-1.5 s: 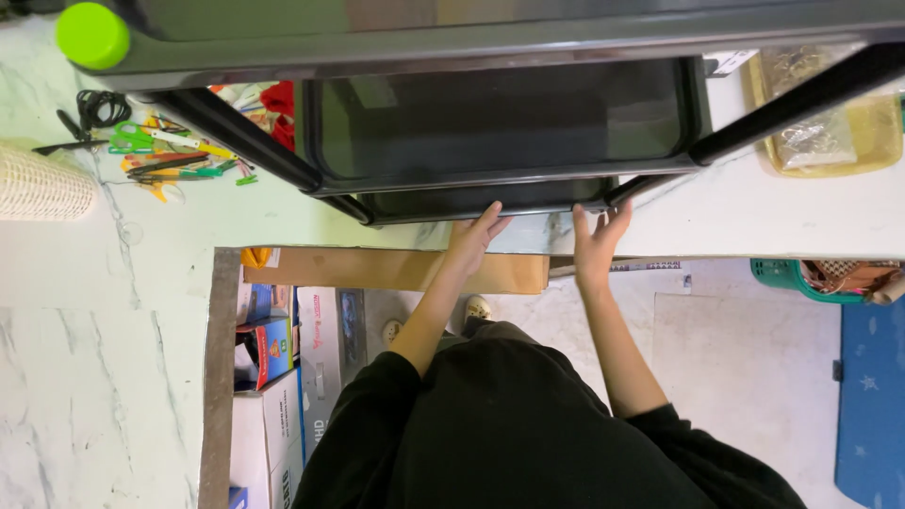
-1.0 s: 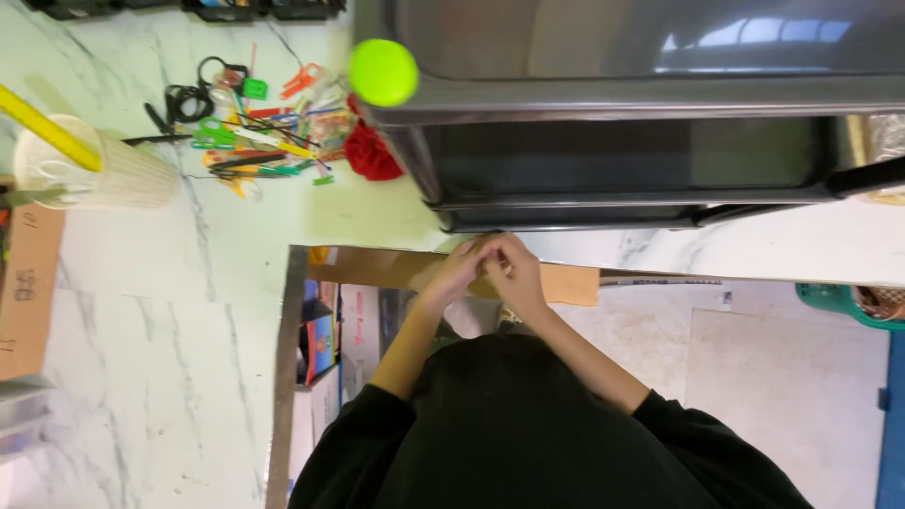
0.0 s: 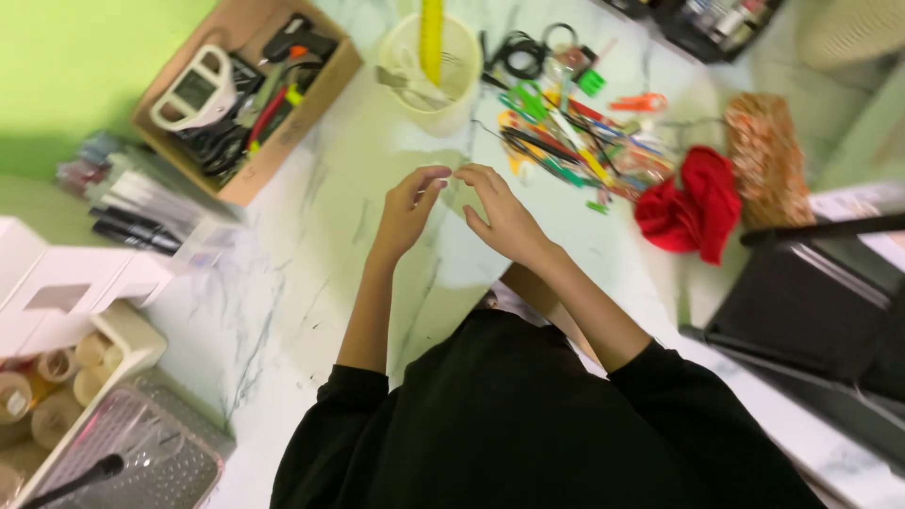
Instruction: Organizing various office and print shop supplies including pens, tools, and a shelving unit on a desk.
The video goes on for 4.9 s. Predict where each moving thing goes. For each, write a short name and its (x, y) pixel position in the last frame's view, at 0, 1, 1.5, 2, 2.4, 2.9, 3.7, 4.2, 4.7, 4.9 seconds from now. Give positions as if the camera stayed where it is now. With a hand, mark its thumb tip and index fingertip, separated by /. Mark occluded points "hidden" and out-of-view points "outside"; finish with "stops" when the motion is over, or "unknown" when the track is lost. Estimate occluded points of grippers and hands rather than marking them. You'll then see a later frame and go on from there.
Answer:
cardboard box of tools: (247, 92) (266, 105) (290, 122) (336, 159) (354, 196) (369, 208) stops
white mesh cup: (428, 68) (428, 68) (428, 68) (428, 68) (428, 68) (529, 129) (376, 2) (361, 10) (375, 55) (375, 55)
slim black pointed tool: (493, 81) (493, 81) (493, 81) (493, 81) (493, 81) (493, 81) (471, 72) (465, 70) (405, 97) (351, 193)
left hand: (439, 182)/(445, 171) (254, 173)/(250, 159) (299, 195)/(295, 181) (357, 240)/(352, 231) (382, 278)/(378, 274) (436, 244)/(427, 239) (404, 62)/(363, 49) (388, 54)/(352, 49) (344, 126)/(335, 111) (356, 221)/(344, 203)
right hand: (466, 213)/(460, 173) (299, 125)/(289, 121) (339, 141)/(333, 139) (406, 190)/(390, 188) (457, 234)/(430, 223) (517, 192)/(516, 177) (416, 43)/(405, 42) (485, 77)/(478, 65) (418, 109)/(406, 90) (380, 202)/(367, 190)

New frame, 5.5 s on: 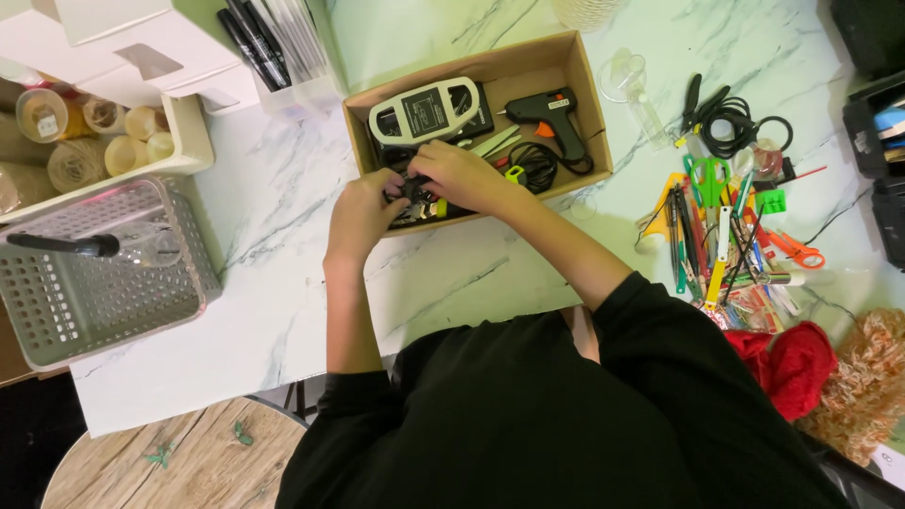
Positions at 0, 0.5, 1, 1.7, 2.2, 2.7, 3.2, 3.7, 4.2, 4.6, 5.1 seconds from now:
slim black pointed tool: (414, 185) (555, 84) (538, 116) (522, 88) stops
coiled black cable: (727, 127) (727, 127) (727, 127) (755, 124) (720, 150) (652, 169) (536, 101) (542, 80) (542, 90) (546, 89) (548, 83)
left hand: (405, 205)/(398, 183) (490, 144)/(493, 129) (496, 133)/(499, 113) (638, 146)/(643, 137) (695, 174)/(702, 166) (677, 164)/(700, 124) (541, 74)/(530, 78) (547, 82)/(530, 51) (543, 118)/(535, 61) (549, 107)/(544, 58) (550, 97)/(555, 64)
right hand: (426, 192)/(417, 177) (539, 103)/(527, 94) (501, 102)/(499, 99) (717, 138)/(725, 121) (729, 166)/(754, 156) (701, 168)/(690, 174) (586, 107)/(603, 71) (564, 105)/(560, 81) (578, 103)/(581, 73) (689, 114)/(718, 86) (686, 116)/(708, 111)

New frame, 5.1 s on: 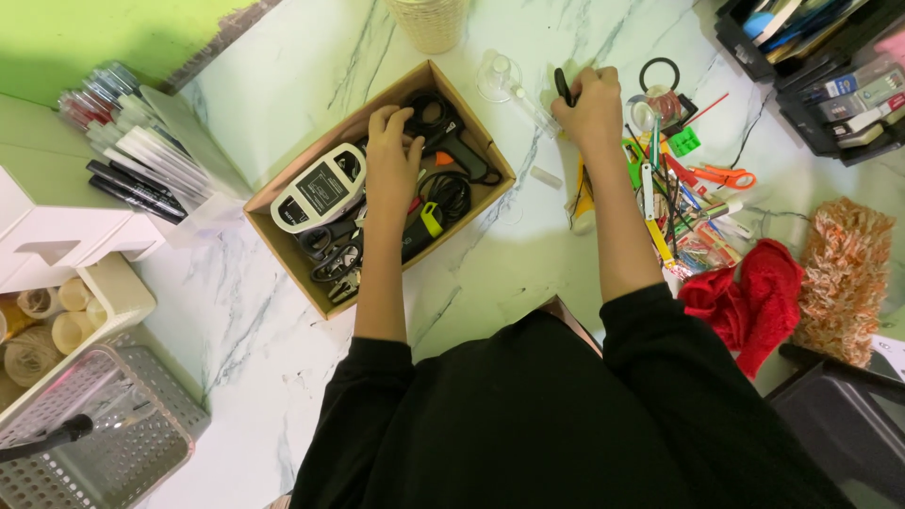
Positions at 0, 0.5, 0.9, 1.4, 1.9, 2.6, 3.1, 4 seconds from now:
white mesh cup: (427, 21) (427, 21) (427, 21) (427, 21) (427, 21) (427, 21) (427, 21) outside
small black-handled pliers: (568, 89) (424, 182) (394, 189) (405, 203) (426, 201) hidden hidden hidden
green-handled scissors: (622, 167) (622, 167) (622, 167) (622, 167) (622, 167) (622, 167) (616, 161) (595, 129)
left hand: (421, 141)/(410, 112) (388, 200)/(381, 186) (402, 218)/(383, 189) (389, 225)/(387, 211) (425, 209)/(417, 186) (610, 225)/(630, 201) (609, 202)/(619, 186) (496, 27)/(481, 9)
right hand: (559, 104)/(576, 92) (434, 193)/(434, 176) (388, 191)/(390, 155) (418, 208)/(412, 196) (436, 213)/(426, 196) (659, 213)/(665, 195) (636, 193)/(654, 179) (600, 143)/(611, 123)

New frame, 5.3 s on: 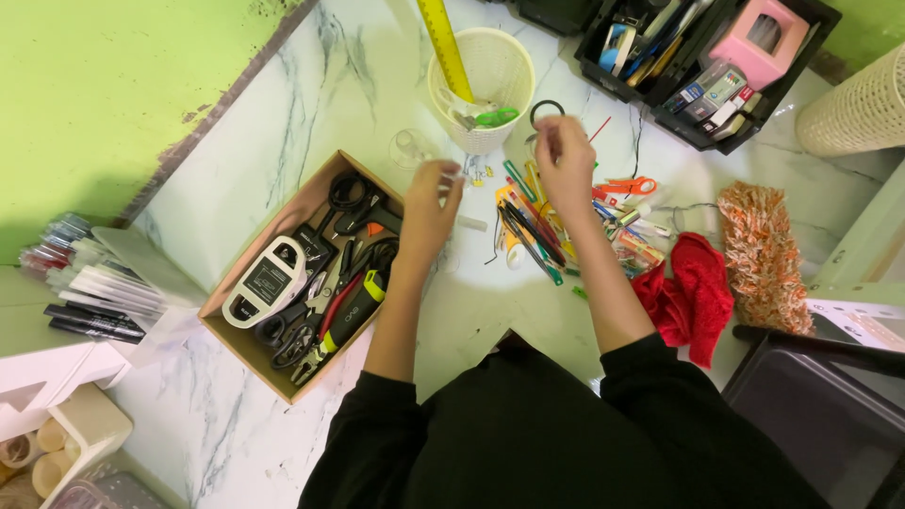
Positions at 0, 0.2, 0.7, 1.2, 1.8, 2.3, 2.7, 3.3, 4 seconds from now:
clear plastic magnifier: (412, 148) (412, 148) (412, 148) (417, 151) (374, 186) (389, 250) (402, 209) (508, 52) (510, 98)
left hand: (459, 180)/(452, 164) (484, 216)/(480, 203) (442, 195)/(441, 182) (422, 166)/(418, 148) (351, 211)/(357, 184) (371, 279)/(383, 268) (375, 250)/(385, 229) (485, 102)/(485, 87) (499, 121)/(493, 94)
right hand: (539, 139)/(539, 125) (509, 186)/(501, 169) (447, 198)/(440, 168) (454, 203)/(453, 180) (445, 214)/(433, 197) (405, 261)/(392, 246) (417, 238)/(405, 200) (529, 75)/(534, 52) (526, 100)/(535, 95)

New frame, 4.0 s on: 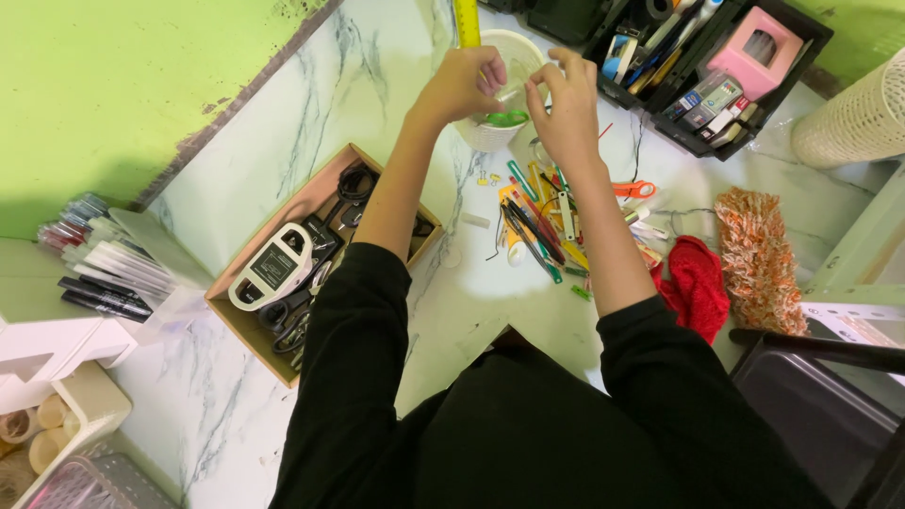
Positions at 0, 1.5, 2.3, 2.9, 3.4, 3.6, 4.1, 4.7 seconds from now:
white mesh cup: (502, 88) (502, 88) (488, 90) (488, 96) (486, 95) (485, 94) (489, 98) (491, 106)
yellow ruler: (467, 25) (467, 25) (467, 25) (467, 25) (467, 25) (467, 25) (467, 25) (464, 51)
green-handled scissors: (503, 119) (503, 119) (486, 112) (472, 107) (516, 115) stops
clear plastic magnifier: (512, 88) (499, 109) stops
left hand: (502, 109)/(495, 82) (439, 129)/(420, 104) (443, 124)/(439, 114) (457, 116)/(443, 110) (453, 117)/(440, 112) (451, 116)/(439, 111) (452, 117)/(441, 117) (455, 115)/(443, 119)
right hand: (528, 87)/(536, 82) (499, 163)/(496, 137) (470, 89)/(467, 66) (463, 119)/(447, 93) (463, 116)/(471, 127) (467, 124)/(464, 120) (467, 127)/(470, 126) (467, 132)/(468, 128)

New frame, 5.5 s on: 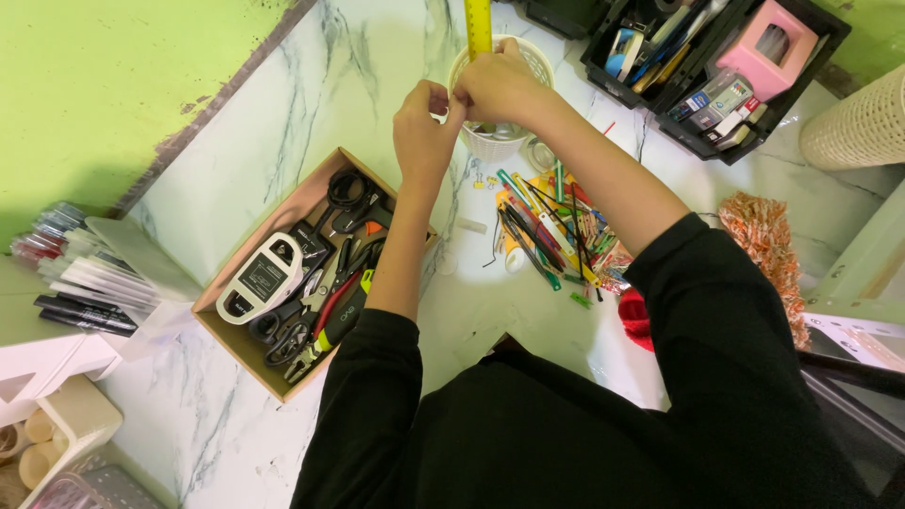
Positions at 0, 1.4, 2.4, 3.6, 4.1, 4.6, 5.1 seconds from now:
yellow ruler: (478, 31) (494, 38) (497, 80) stops
red craft knife: hidden hidden hidden (554, 211) (554, 211) (545, 212) (535, 213)
left hand: (457, 97)/(448, 100) (452, 113)/(442, 87) (491, 162)/(495, 150) (540, 257)/(546, 249) (528, 266)/(543, 257) (518, 265)/(528, 255) (516, 243)/(517, 227)
right hand: (469, 116)/(473, 113) (513, 131)/(473, 141) (549, 124)/(547, 112) (632, 210)/(625, 193) (572, 232)/(578, 207) (531, 200)/(546, 192) (532, 205)/(539, 194)

